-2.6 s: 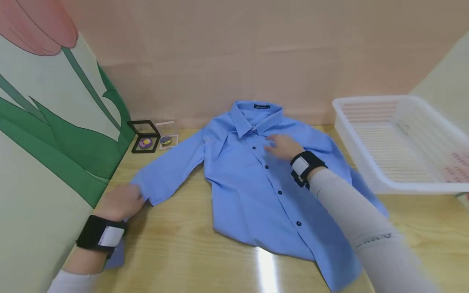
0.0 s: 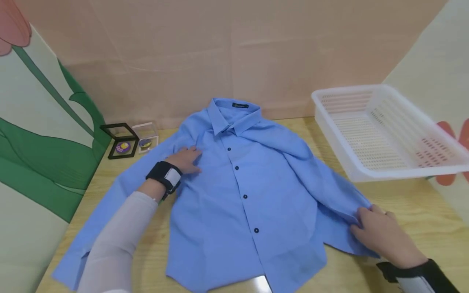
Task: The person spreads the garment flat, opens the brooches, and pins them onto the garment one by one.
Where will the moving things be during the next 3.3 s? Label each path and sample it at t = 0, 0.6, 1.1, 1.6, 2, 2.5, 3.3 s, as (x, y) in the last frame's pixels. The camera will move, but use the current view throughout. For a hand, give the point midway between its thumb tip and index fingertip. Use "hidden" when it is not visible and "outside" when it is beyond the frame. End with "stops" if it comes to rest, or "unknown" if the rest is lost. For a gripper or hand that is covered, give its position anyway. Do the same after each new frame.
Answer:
left hand: (216, 161) (245, 176) (241, 179) (228, 147) (224, 123) (224, 115) (220, 106)

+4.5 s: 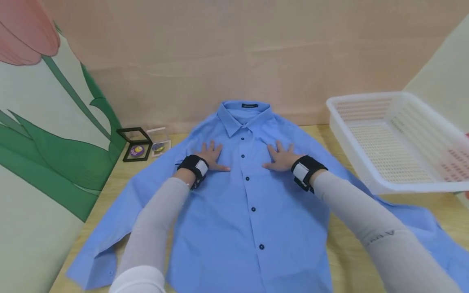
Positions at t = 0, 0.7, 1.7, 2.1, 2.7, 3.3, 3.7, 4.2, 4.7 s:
blue button-up shirt: (251, 195) (273, 195) (271, 199) (269, 200) stops
left hand: (237, 156) (243, 153) (227, 156) (228, 212) (219, 212) (231, 289) (233, 275) (239, 262) (239, 220)
right hand: (278, 154) (294, 156) (301, 168) (295, 171) (311, 171) (340, 255) (346, 256) (339, 255) (311, 240)

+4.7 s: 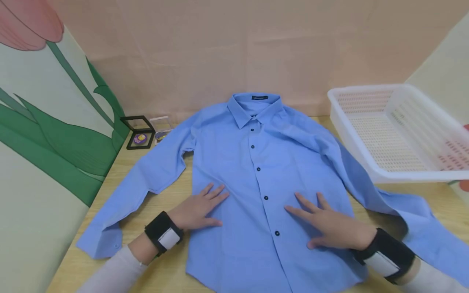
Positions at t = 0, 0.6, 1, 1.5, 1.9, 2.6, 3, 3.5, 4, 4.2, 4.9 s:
left hand: (238, 208) (235, 178) (239, 174) (240, 171) (228, 168) (200, 151) (188, 139) (178, 136) (173, 132) (173, 133) (174, 138)
right hand: (306, 227) (298, 190) (276, 165) (267, 171) (268, 173) stops

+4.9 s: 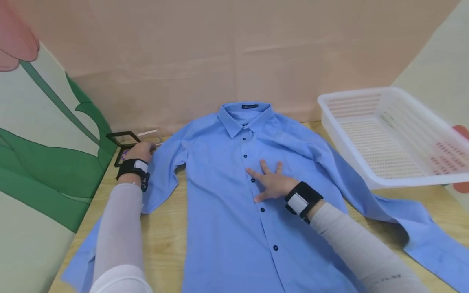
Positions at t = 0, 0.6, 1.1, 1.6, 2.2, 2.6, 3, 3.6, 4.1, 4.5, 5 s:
round gray and yellow brooch: hidden hidden hidden hidden hidden hidden hidden hidden (201, 157) (223, 170) (249, 178)
left hand: (165, 150) (163, 153) (161, 154) (163, 154) (161, 151) (159, 153) (156, 154) (174, 153) (207, 160) (228, 171) (254, 178)

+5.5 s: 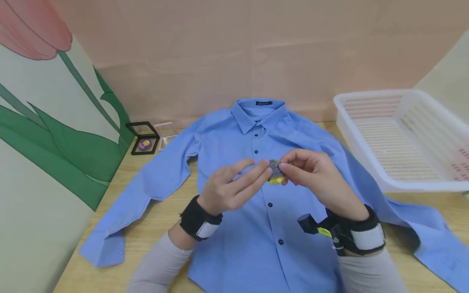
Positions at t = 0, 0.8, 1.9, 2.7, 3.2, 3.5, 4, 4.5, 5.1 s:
round gray and yellow brooch: (276, 172) (289, 167) (289, 173) (279, 174) (280, 164) (281, 166) (283, 167) (282, 167) (280, 165)
left hand: (279, 170) (290, 164) (285, 169) (277, 172) (281, 168) (283, 169) (283, 171) (282, 170) (280, 167)
right hand: (292, 167) (309, 164) (308, 170) (291, 184) (293, 174) (294, 166) stops

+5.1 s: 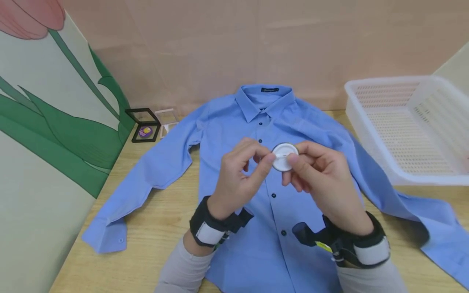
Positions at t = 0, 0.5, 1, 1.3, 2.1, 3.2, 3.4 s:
round gray and yellow brooch: (284, 157) (284, 155) (278, 155) (275, 152) (234, 128) (229, 119) (229, 122)
left hand: (285, 160) (290, 155) (291, 157) (289, 155) (249, 128) (242, 119) (242, 122)
right hand: (297, 159) (297, 155) (292, 155) (288, 153) (285, 127) (256, 113) (255, 119)

